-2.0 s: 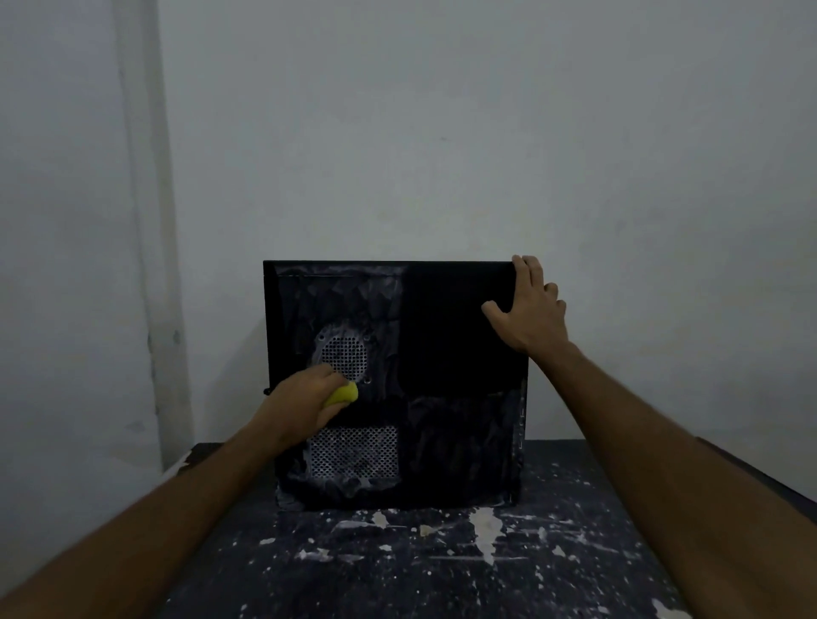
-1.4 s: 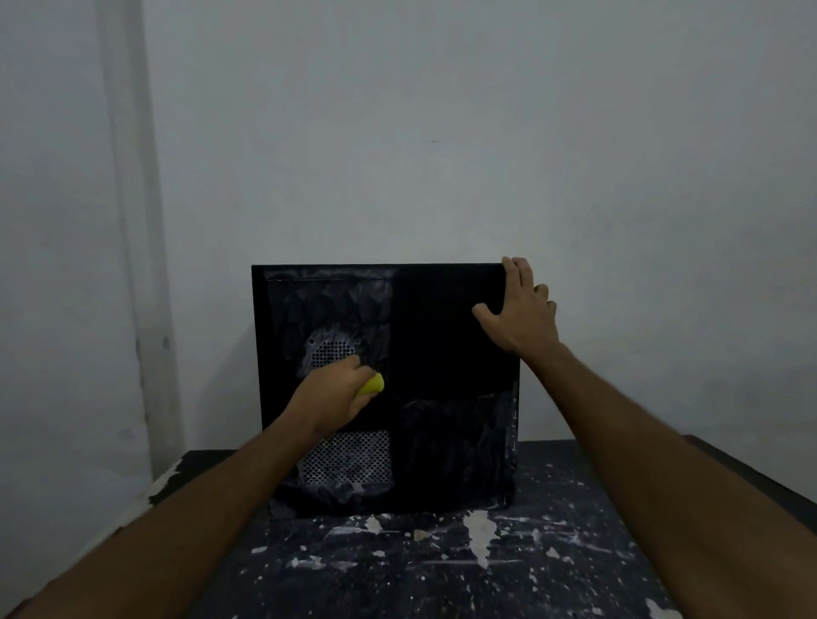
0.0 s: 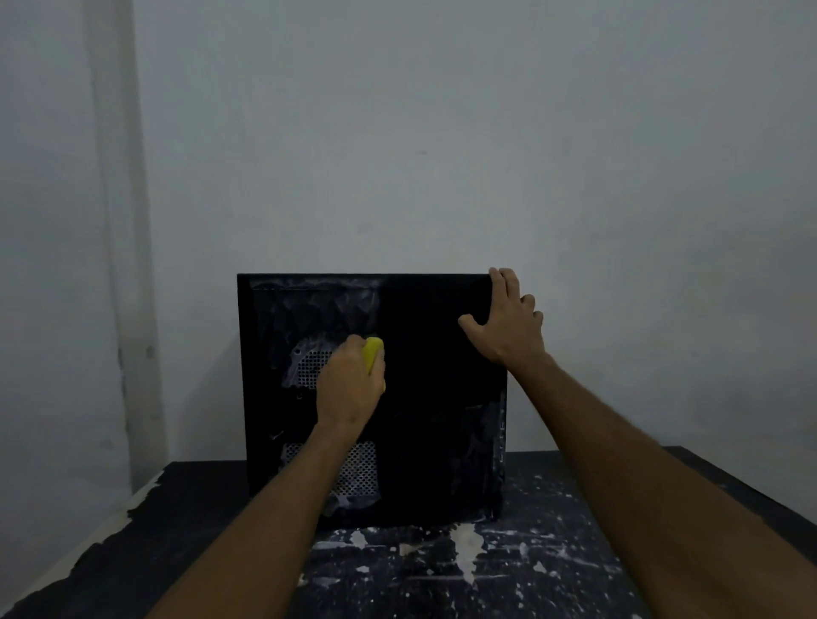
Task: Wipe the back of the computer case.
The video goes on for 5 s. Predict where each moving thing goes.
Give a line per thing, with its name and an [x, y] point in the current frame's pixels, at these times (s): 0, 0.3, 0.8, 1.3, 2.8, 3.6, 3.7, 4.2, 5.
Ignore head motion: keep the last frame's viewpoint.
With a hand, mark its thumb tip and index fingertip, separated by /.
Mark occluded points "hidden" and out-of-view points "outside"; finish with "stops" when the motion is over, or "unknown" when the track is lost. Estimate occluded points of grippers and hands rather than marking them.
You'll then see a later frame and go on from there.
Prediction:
yellow and black cleaning cloth: [370, 352] [363, 335] [367, 304] [385, 289] [357, 276] [302, 282] [286, 282] [272, 276] [247, 287]
left hand: [375, 346]/[363, 358] [374, 330]/[361, 343] [376, 301]/[358, 307] [390, 285]/[372, 290] [368, 281]/[366, 266] [314, 288]/[318, 273] [297, 288]/[300, 273] [285, 283]/[285, 269] [258, 293]/[255, 279]

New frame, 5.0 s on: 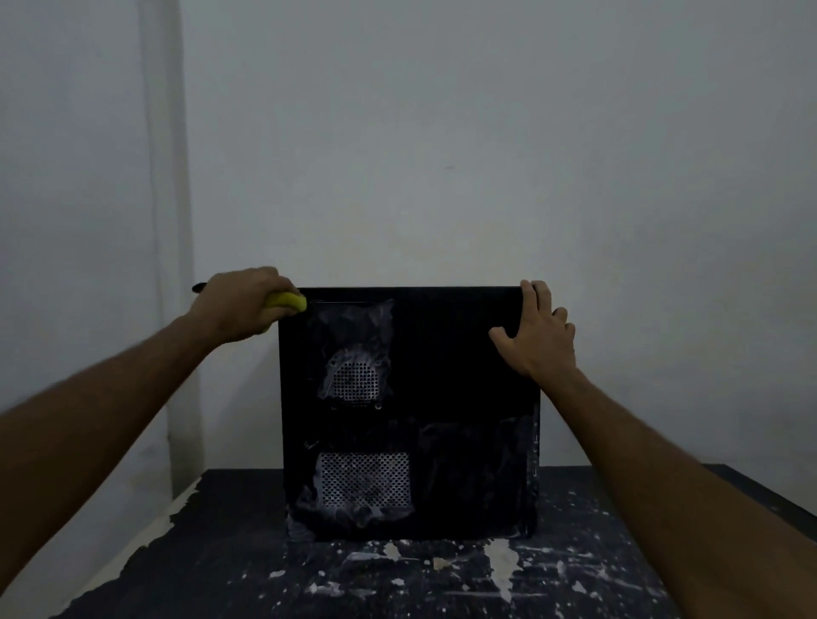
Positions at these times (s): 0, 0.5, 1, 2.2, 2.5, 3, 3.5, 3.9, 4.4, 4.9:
yellow and black cleaning cloth: [287, 301] [303, 298] [324, 296] [388, 304] [379, 293] [322, 305] [295, 320] [288, 330] [295, 341] [300, 361]
left hand: [298, 307]/[294, 293] [311, 304]/[304, 289] [334, 300]/[324, 289] [401, 306]/[395, 292] [393, 298]/[385, 286] [338, 307]/[333, 294] [312, 321]/[301, 311] [301, 335]/[294, 322] [300, 349]/[295, 334] [307, 367]/[299, 353]
right hand: [493, 329]/[526, 287] [493, 328]/[526, 286] [493, 329]/[526, 286] [496, 329]/[526, 286] [496, 330]/[526, 287] [494, 331]/[526, 286] [504, 323]/[527, 287] [501, 323]/[526, 287] [501, 323]/[526, 287] [509, 316]/[526, 286]

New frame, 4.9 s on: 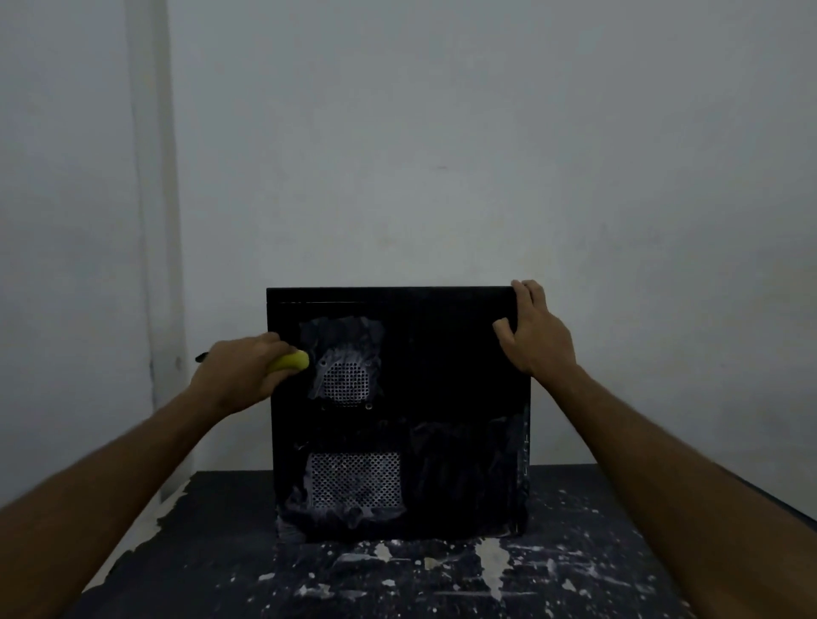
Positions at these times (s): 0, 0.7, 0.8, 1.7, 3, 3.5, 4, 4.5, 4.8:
yellow and black cleaning cloth: [290, 361] [291, 366] [292, 370] [312, 389] [366, 380] [374, 378] [337, 374] [312, 372] [321, 376]
left hand: [297, 367]/[289, 353] [304, 370]/[296, 354] [303, 372]/[297, 355] [325, 397]/[315, 385] [371, 389]/[351, 388] [380, 387]/[367, 378] [351, 381]/[335, 373] [323, 379]/[312, 364] [335, 381]/[322, 366]
right hand: [500, 315]/[517, 286] [508, 319]/[509, 285] [507, 320]/[507, 285] [493, 335]/[504, 291] [486, 336]/[502, 290] stops

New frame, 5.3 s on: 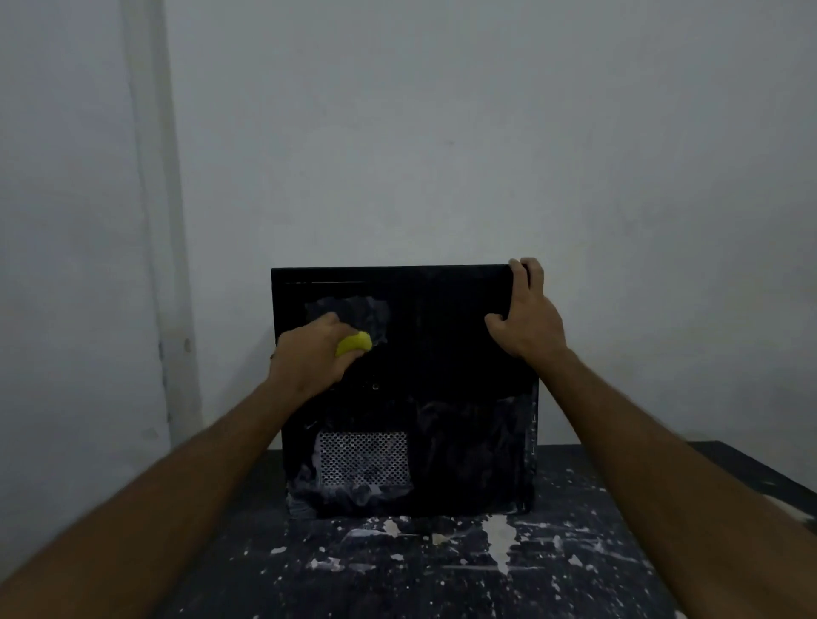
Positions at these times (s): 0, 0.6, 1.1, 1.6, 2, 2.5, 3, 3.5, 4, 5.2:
yellow and black cleaning cloth: [354, 343] [383, 338] [375, 321] [360, 339] [319, 334] [300, 306] [324, 304] [371, 321] [397, 316] [423, 344]
left hand: [367, 345]/[357, 333] [396, 339]/[383, 332] [387, 317]/[369, 330] [371, 336]/[351, 351] [332, 327]/[312, 341] [312, 302]/[293, 316] [335, 300]/[319, 307] [385, 319]/[366, 316] [408, 314]/[394, 304] [435, 349]/[423, 337]

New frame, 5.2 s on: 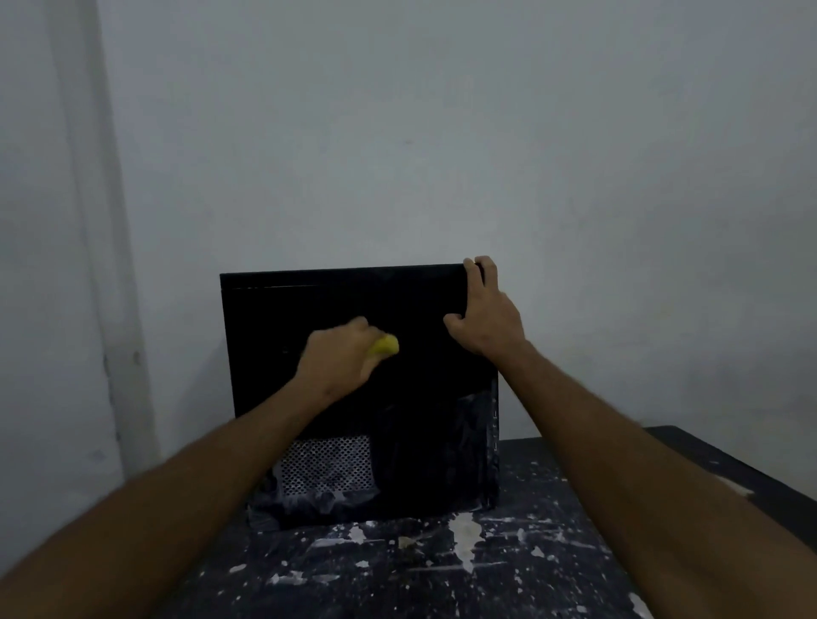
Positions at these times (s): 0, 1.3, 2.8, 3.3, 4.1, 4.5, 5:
yellow and black cleaning cloth: [382, 346] [356, 385] [370, 428] [385, 441] [479, 372] [478, 400] [486, 423]
left hand: [393, 350]/[382, 339] [352, 361]/[362, 372] [361, 429]/[361, 422] [373, 444]/[377, 420] [290, 312]/[273, 263] [308, 321]/[286, 272] [310, 320]/[290, 273]
right hand: [448, 317]/[469, 266] [363, 384]/[367, 393] [352, 435]/[360, 430] [392, 430]/[387, 437] [475, 392]/[475, 362] [478, 424]/[475, 400] [485, 438]/[485, 419]

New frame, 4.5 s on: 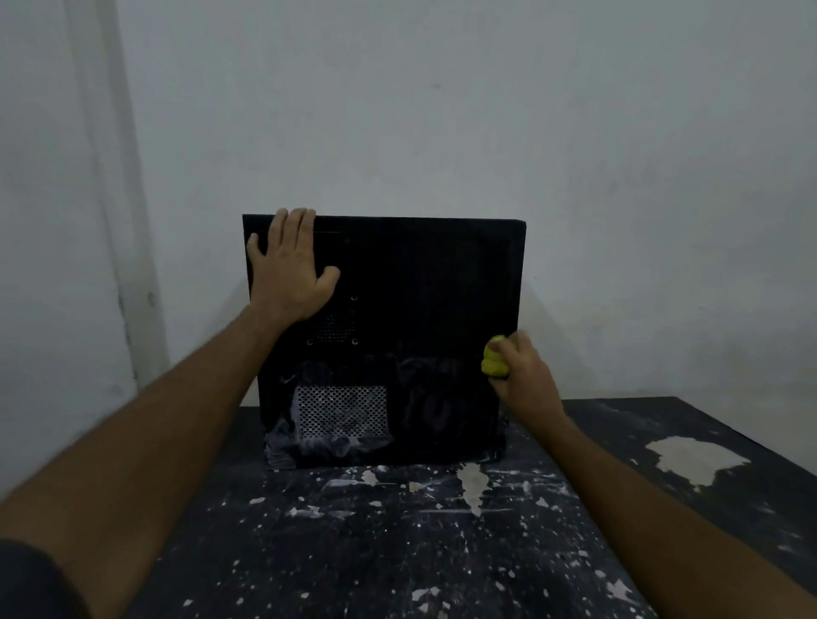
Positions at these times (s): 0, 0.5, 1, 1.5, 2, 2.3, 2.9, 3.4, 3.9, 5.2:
yellow and black cleaning cloth: [495, 359] [501, 382] [490, 422] [490, 449] [489, 447] [485, 437] [486, 399] [477, 369] [455, 357] [418, 352]
left hand: [332, 269]/[309, 217] [333, 269]/[313, 218] [338, 265]/[314, 217] [338, 266]/[315, 219] [338, 265]/[314, 219] [338, 265]/[314, 219] [336, 267]/[314, 218] [336, 268]/[315, 219] [336, 267]/[317, 220] [272, 436]/[269, 409]
right hand: [493, 383]/[492, 359] [498, 396]/[500, 378] [500, 440]/[492, 411] [477, 469]/[484, 442] [485, 451]/[486, 436] [482, 441]/[479, 428] [483, 411]/[483, 394] [474, 383]/[473, 364] [455, 372]/[452, 353] [414, 368]/[415, 351]

